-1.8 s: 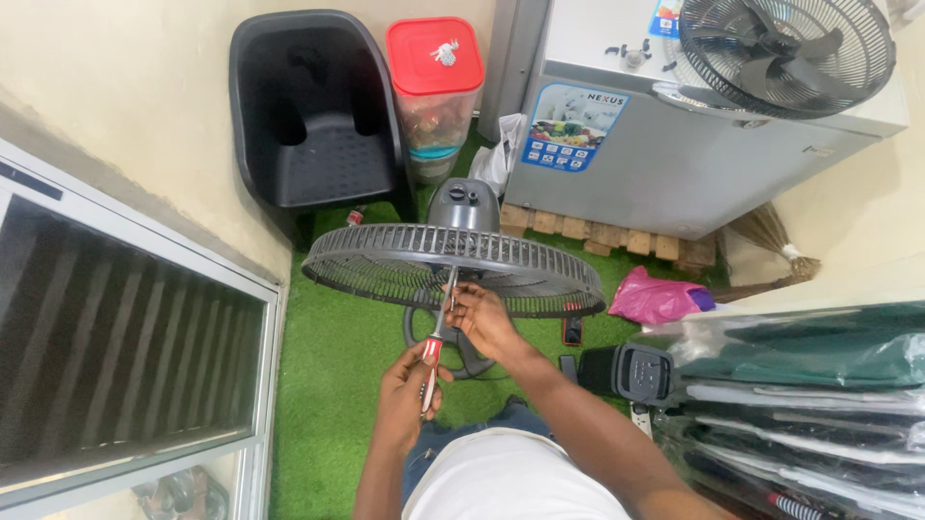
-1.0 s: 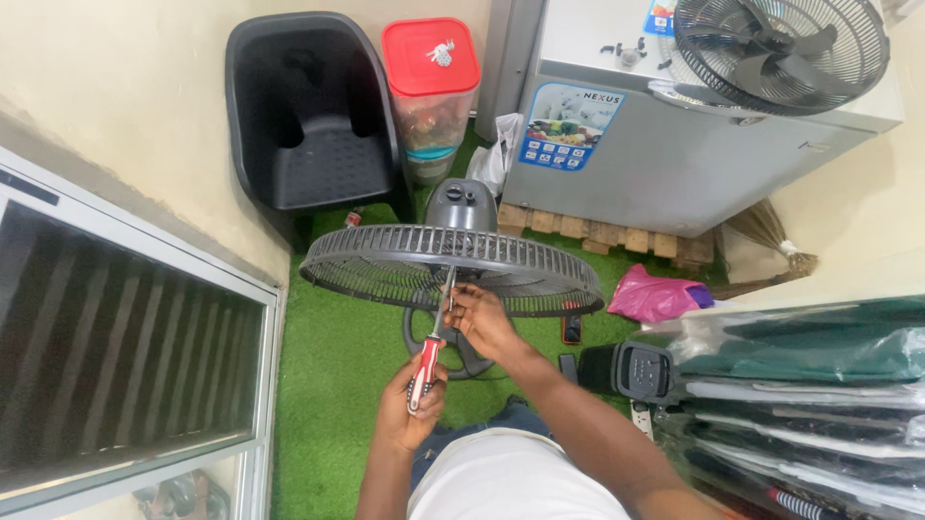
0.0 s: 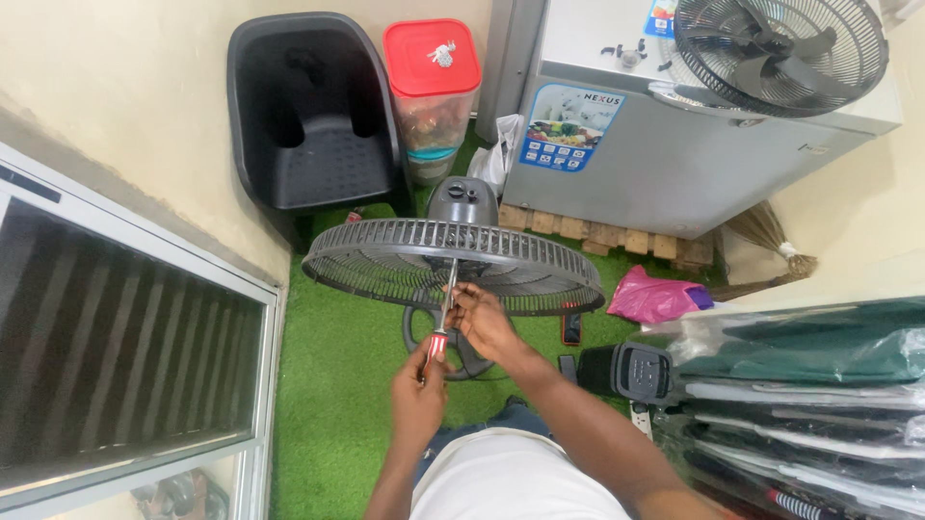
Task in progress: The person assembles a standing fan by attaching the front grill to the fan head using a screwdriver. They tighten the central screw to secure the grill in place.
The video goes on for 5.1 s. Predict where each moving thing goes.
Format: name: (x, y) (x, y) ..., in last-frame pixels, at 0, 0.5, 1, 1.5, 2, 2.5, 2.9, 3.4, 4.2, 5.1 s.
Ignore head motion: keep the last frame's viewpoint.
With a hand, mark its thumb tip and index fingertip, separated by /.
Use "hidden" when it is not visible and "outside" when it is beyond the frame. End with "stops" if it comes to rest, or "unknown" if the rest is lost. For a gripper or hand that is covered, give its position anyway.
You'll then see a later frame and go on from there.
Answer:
red and white screwdriver: (438, 344) (436, 346) (436, 347) (442, 356) (458, 357) (461, 347) (467, 346) stops
left hand: (442, 354)/(442, 333) (423, 354)/(432, 338) (432, 349)/(438, 328) (440, 363)/(444, 340) (459, 372)/(458, 347) (463, 359)/(459, 335) (468, 358)/(465, 335) (470, 354)/(469, 332) (460, 354)/(465, 334) (477, 355)/(480, 347)
right hand: (457, 292)/(448, 291) (456, 293)/(448, 293) (455, 292)/(450, 291) (457, 290)/(449, 290) (470, 294)/(462, 294) (544, 319)/(531, 330) (566, 305)/(560, 307) stops

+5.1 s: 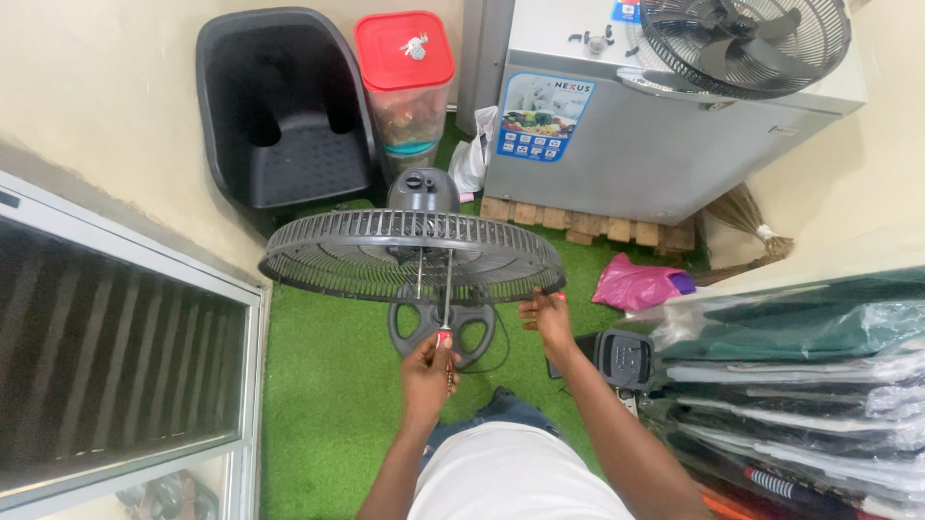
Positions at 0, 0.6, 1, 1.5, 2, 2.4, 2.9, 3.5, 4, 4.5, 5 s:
red and white screwdriver: (444, 337) (441, 337) (441, 337) (440, 336) (442, 336) (443, 335) (444, 336) (445, 333) (443, 334) (441, 342) (415, 344)
left hand: (447, 346)/(451, 339) (432, 349)/(439, 331) (438, 347)/(442, 329) (440, 352)/(438, 331) (437, 345)/(440, 319) (445, 350)/(437, 314) (435, 345)/(452, 327) (452, 343)/(441, 315) (451, 347)/(441, 318) (445, 356)/(441, 330) (420, 354)/(411, 331)

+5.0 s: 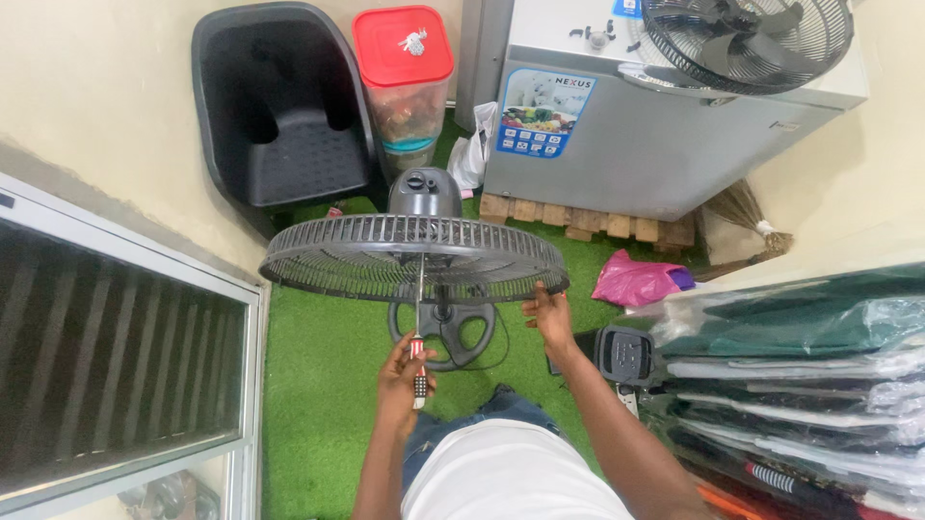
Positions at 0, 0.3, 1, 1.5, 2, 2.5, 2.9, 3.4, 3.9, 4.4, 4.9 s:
left hand: (423, 355)/(414, 332) (427, 352)/(421, 328) (422, 350)/(417, 327) (397, 347)/(410, 331) (420, 351)/(414, 329) (410, 343)/(422, 324) (414, 343)/(420, 319) (428, 349)/(418, 320) (435, 355)/(418, 320) (396, 351)/(410, 342) (400, 348)/(413, 340)
right hand: (539, 284)/(529, 299) (539, 284)/(529, 299) (539, 285)/(529, 299) (538, 285)/(528, 297) (539, 287)/(529, 300) (537, 290)/(528, 299) (515, 302)/(517, 301) (509, 299)/(506, 301) (422, 305)/(415, 312) (417, 301)/(410, 305) (410, 293)/(419, 296)

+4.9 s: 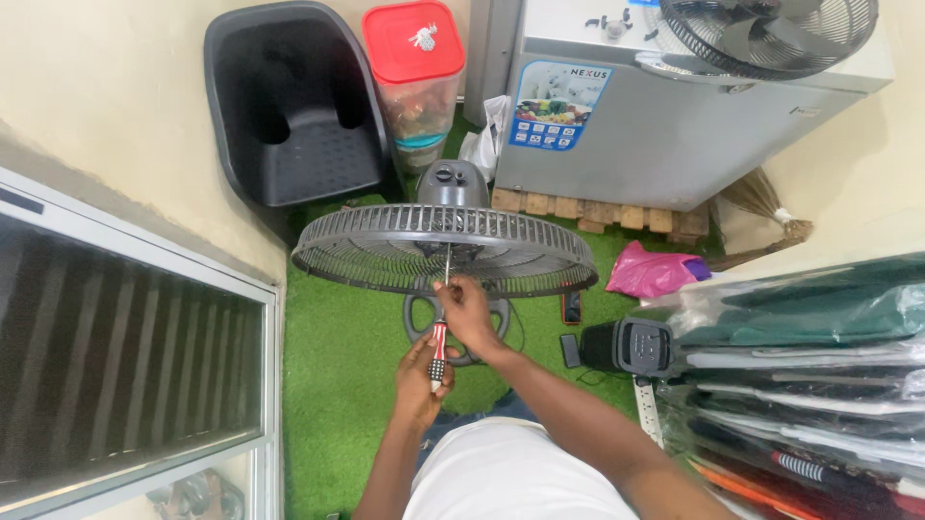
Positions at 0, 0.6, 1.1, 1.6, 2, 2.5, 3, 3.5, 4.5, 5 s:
red and white screwdriver: (439, 332) (438, 331) (445, 333) (443, 334) (440, 338) (471, 372) (512, 375) (548, 371) (501, 369) (450, 224)
black five-blade fan propeller: (762, 9) (762, 9) (762, 9) (762, 9) (762, 9) (762, 9) (762, 9) (762, 9) (572, 49) (511, 60)
grey standing fan head with rear grill: (447, 243) (451, 242) (453, 242) (452, 241) (453, 243) (350, 287) stops
left hand: (431, 340)/(443, 332) (442, 345)/(430, 324) (438, 339)/(447, 332) (447, 348)/(438, 324) (449, 350)/(438, 328) (473, 392)/(467, 385) (519, 388)/(504, 384) (549, 386)/(547, 384) (522, 370)/(521, 367) (484, 222)/(469, 207)
right hand: (437, 286)/(446, 289) (440, 287)/(441, 307) (443, 290)/(435, 301) (441, 286)/(434, 303) (440, 289)/(436, 304) (509, 315)/(500, 299) (573, 339)/(549, 343) (549, 375)/(535, 359) (558, 102)/(563, 99) (515, 197)/(514, 178)

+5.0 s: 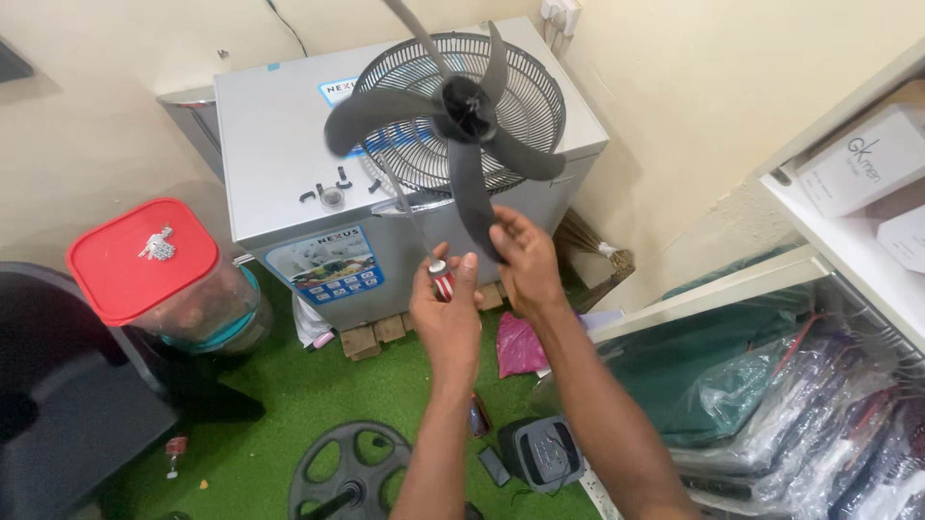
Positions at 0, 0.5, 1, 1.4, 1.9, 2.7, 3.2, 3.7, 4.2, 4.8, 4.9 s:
red and white screwdriver: (437, 269) (401, 371) (447, 439) (453, 440) (329, 470) (364, 421) (368, 411) (381, 413) (364, 412) stops
black five-blade fan propeller: (465, 108) (457, 281) (535, 367) (604, 396) (419, 451) (377, 389) (378, 384) (378, 397) (361, 402) (365, 396) (371, 392)
grey standing fan head with rear grill: (351, 350) (351, 350) (351, 350) (351, 350) (351, 350) (351, 350) (351, 350) (351, 350) (375, 334) stops
left hand: (469, 262)/(451, 249) (441, 374)/(439, 353) (479, 460)/(484, 434) (473, 442)/(502, 450) (360, 468)/(358, 443) (381, 401)/(375, 390) (376, 389)/(381, 382) (373, 392)/(378, 389) (357, 396)/(366, 392) (363, 388)/(375, 384) (365, 389)/(377, 382)
right hand: (492, 231)/(487, 213) (511, 382)/(482, 353) (577, 340)/(583, 277) (630, 344)/(625, 342) (455, 431)/(465, 396) (399, 383)/(411, 356) (407, 379)/(412, 355) (411, 393)/(405, 368) (411, 346)/(401, 344) (385, 341)/(383, 348) (385, 343)/(383, 348)

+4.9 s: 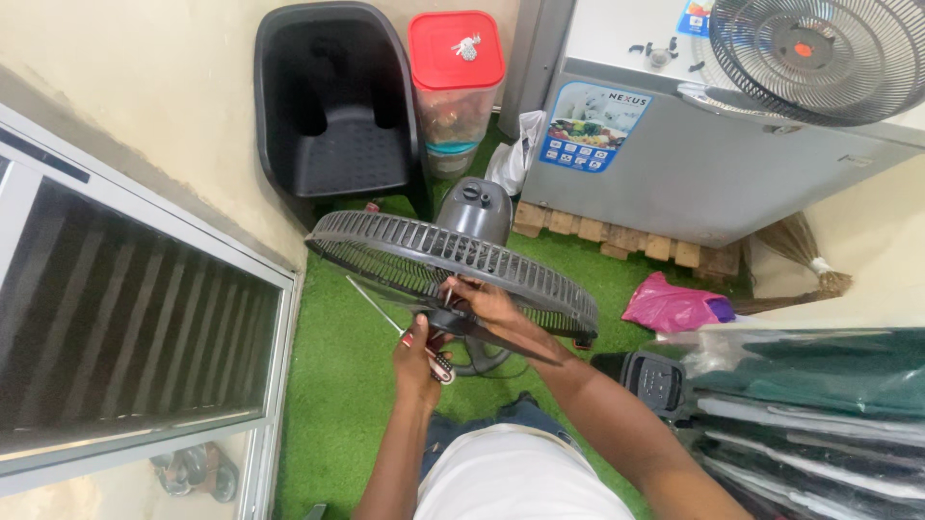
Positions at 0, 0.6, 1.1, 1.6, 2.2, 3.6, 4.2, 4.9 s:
red and white screwdriver: (408, 339) (418, 339) (431, 342) (400, 333) (413, 322) (402, 327) (415, 320) (417, 320)
black five-blade fan propeller: (445, 318) (453, 306) (459, 306) stops
left hand: (421, 320)/(432, 318) (448, 321)/(443, 314) (452, 324)/(457, 318) (434, 322)/(417, 310) (450, 315)/(440, 318) (434, 313)/(420, 312) (456, 320)/(439, 317) (454, 319)/(439, 308)
right hand: (450, 284)/(445, 288) (472, 278)/(462, 276) (488, 331)/(483, 331) (478, 322)/(475, 316) (489, 308)/(492, 306) (477, 324)/(476, 320) (465, 317)/(485, 269) (461, 319)/(487, 269)

